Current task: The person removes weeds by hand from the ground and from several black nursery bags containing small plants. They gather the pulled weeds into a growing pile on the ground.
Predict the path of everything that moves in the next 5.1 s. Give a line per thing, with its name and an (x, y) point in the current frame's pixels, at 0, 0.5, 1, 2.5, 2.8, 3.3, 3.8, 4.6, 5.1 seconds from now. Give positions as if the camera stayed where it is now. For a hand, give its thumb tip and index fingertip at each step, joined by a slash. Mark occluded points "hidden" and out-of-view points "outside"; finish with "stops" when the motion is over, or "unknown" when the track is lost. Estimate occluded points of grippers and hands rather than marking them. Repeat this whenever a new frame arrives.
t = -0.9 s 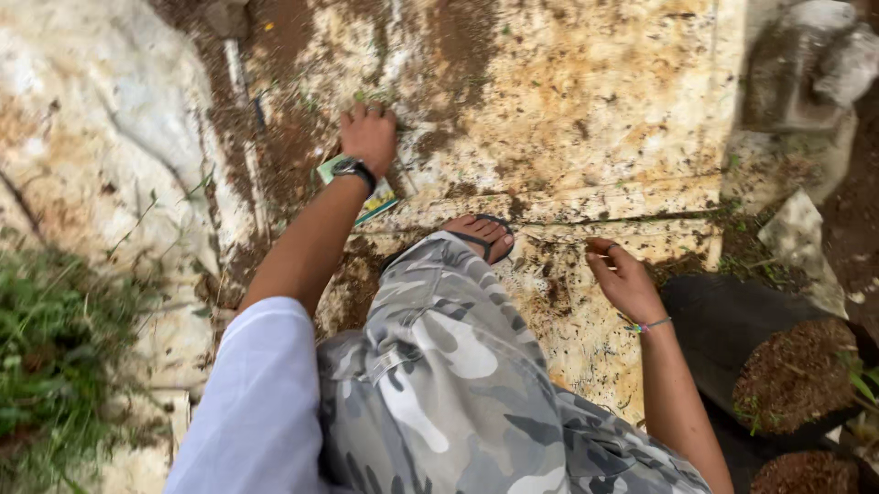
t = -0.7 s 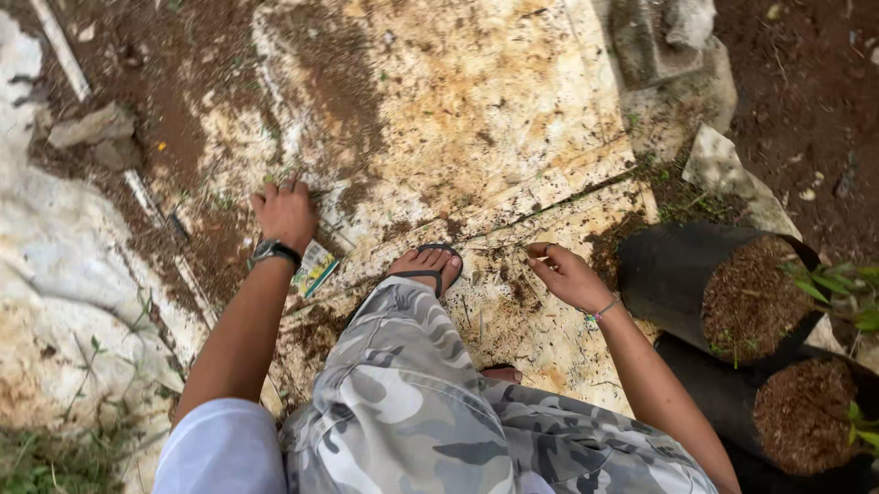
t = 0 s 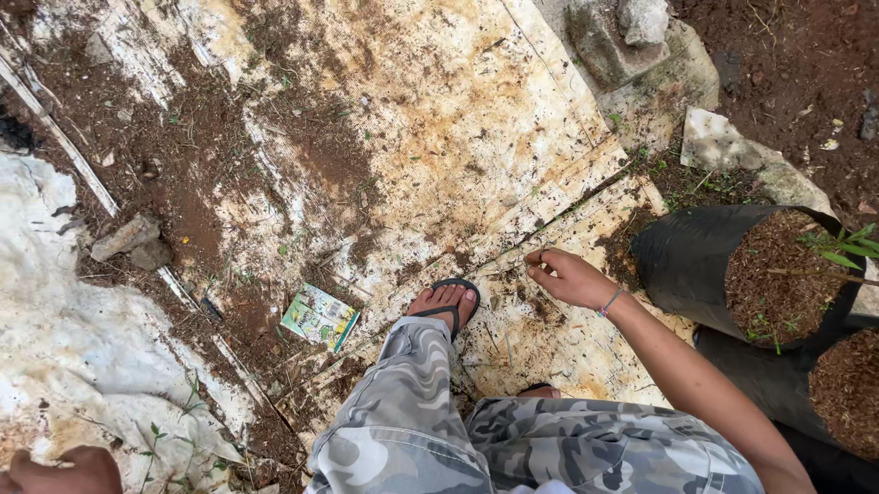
left hand: (90, 449)/(59, 459) outside outside unknown
right hand: (530, 271)/(526, 259) (472, 202)/(471, 186) (328, 250)/(326, 239) outside outside outside outside outside outside

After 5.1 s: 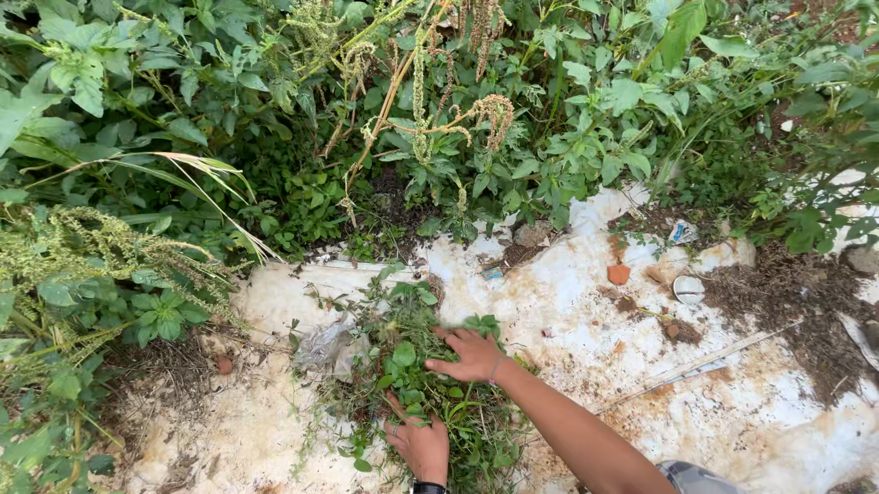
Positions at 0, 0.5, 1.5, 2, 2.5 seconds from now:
pile of pulled green weeds: (426, 381) (425, 390) (553, 330) (457, 302) (449, 317)
left hand: (433, 415)/(382, 393) (442, 417)/(407, 429) (581, 396)/(529, 351) (455, 341)/(426, 322) (449, 344)/(416, 324)
right hand: (428, 365)/(435, 327) (436, 381)/(460, 342) (616, 349)/(604, 347) (484, 308)/(495, 278) (459, 318)/(471, 294)

